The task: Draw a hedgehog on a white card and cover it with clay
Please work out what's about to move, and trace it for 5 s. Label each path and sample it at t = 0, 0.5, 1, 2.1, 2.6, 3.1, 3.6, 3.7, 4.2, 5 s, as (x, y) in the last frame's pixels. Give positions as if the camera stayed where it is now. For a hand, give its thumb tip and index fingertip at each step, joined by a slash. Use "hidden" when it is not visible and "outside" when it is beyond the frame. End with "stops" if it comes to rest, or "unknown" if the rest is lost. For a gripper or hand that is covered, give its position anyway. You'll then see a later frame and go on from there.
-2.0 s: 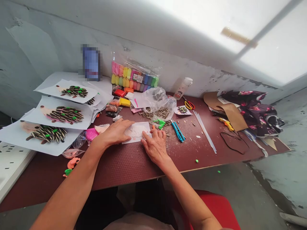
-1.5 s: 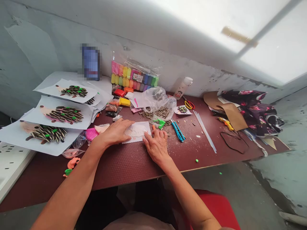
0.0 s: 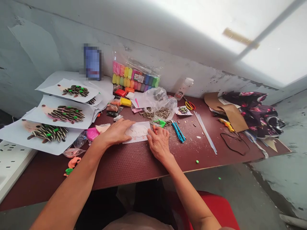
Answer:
right hand: (147, 135)/(148, 131) (144, 135)/(146, 130) (142, 133)/(145, 128) (133, 133)/(135, 126) (130, 135)/(132, 128) (132, 136)/(133, 128) (132, 140)/(133, 132) (132, 142)/(133, 133) (135, 141)/(136, 132) (130, 139)/(133, 131)

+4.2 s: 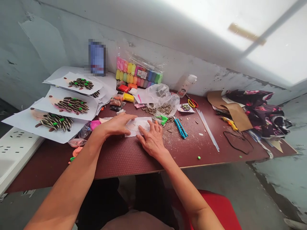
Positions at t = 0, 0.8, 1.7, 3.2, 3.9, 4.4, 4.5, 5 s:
right hand: (137, 135)/(139, 126) (133, 132)/(135, 125) (133, 128)/(135, 123) (137, 128)/(141, 123) (139, 126)/(142, 121) (151, 126)/(148, 122) (151, 127)/(147, 122) (143, 126)/(143, 122)

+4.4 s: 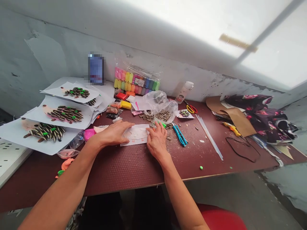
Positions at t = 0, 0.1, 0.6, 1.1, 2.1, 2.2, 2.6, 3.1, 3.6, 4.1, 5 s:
right hand: (148, 134)/(145, 130) (148, 134)/(144, 129) (140, 134)/(140, 130) (136, 134)/(137, 129) (145, 135)/(145, 131) (143, 136)/(143, 131) (144, 135)/(145, 130) (142, 135)/(144, 130) (145, 134)/(147, 129) (144, 137)/(146, 131) (143, 142)/(145, 135)

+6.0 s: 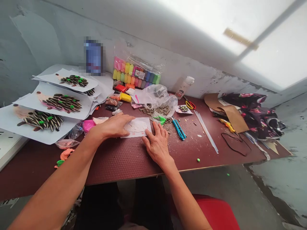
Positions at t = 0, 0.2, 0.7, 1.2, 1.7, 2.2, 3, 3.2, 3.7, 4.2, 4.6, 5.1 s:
left hand: (128, 132)/(135, 119) (128, 132)/(135, 118) (128, 132)/(136, 119) (127, 134)/(136, 119) (125, 135)/(134, 119) (124, 135)/(134, 119) (124, 135)/(133, 119) (124, 135)/(133, 119) (124, 135)/(134, 119) (122, 131)/(134, 118) (121, 119)/(131, 112) (121, 117)/(129, 110)
right hand: (143, 137)/(145, 131) (142, 138)/(143, 131) (140, 138)/(140, 132) (134, 135)/(136, 128) (132, 136)/(133, 131) (131, 135)/(133, 128) (135, 135)/(136, 129) (138, 134)/(140, 128) (138, 132)/(140, 126) (134, 132)/(135, 127) (131, 132)/(132, 126) (124, 137)/(124, 129)

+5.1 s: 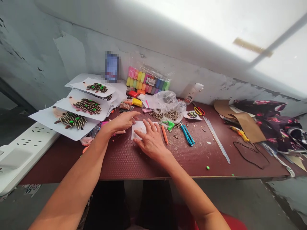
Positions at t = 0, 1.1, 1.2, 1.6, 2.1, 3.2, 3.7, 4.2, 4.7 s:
left hand: (133, 121)/(140, 114) (131, 131)/(143, 117) (131, 131)/(143, 116) (131, 130)/(144, 116) (131, 131)/(143, 116) (130, 126)/(142, 117) (136, 132)/(142, 119) (135, 136)/(144, 121) (135, 136)/(143, 121)
right hand: (135, 139)/(135, 131) (130, 136)/(133, 128) (130, 136)/(132, 128) (130, 136)/(133, 129) (131, 135)/(134, 128) (146, 139)/(145, 134) (144, 141)/(143, 133) (144, 141)/(144, 133) (144, 137)/(146, 130)

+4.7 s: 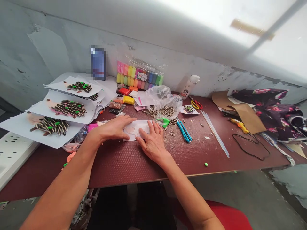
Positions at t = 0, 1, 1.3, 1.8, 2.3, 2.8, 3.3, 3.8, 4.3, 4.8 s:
right hand: (137, 137)/(139, 130) (132, 134)/(134, 127) (134, 132)/(137, 126) (135, 132)/(137, 125) (136, 131)/(139, 125) (135, 133)/(138, 127) (137, 132)/(140, 126) (139, 131)/(141, 126) (140, 134)/(141, 127) (153, 128)/(152, 123)

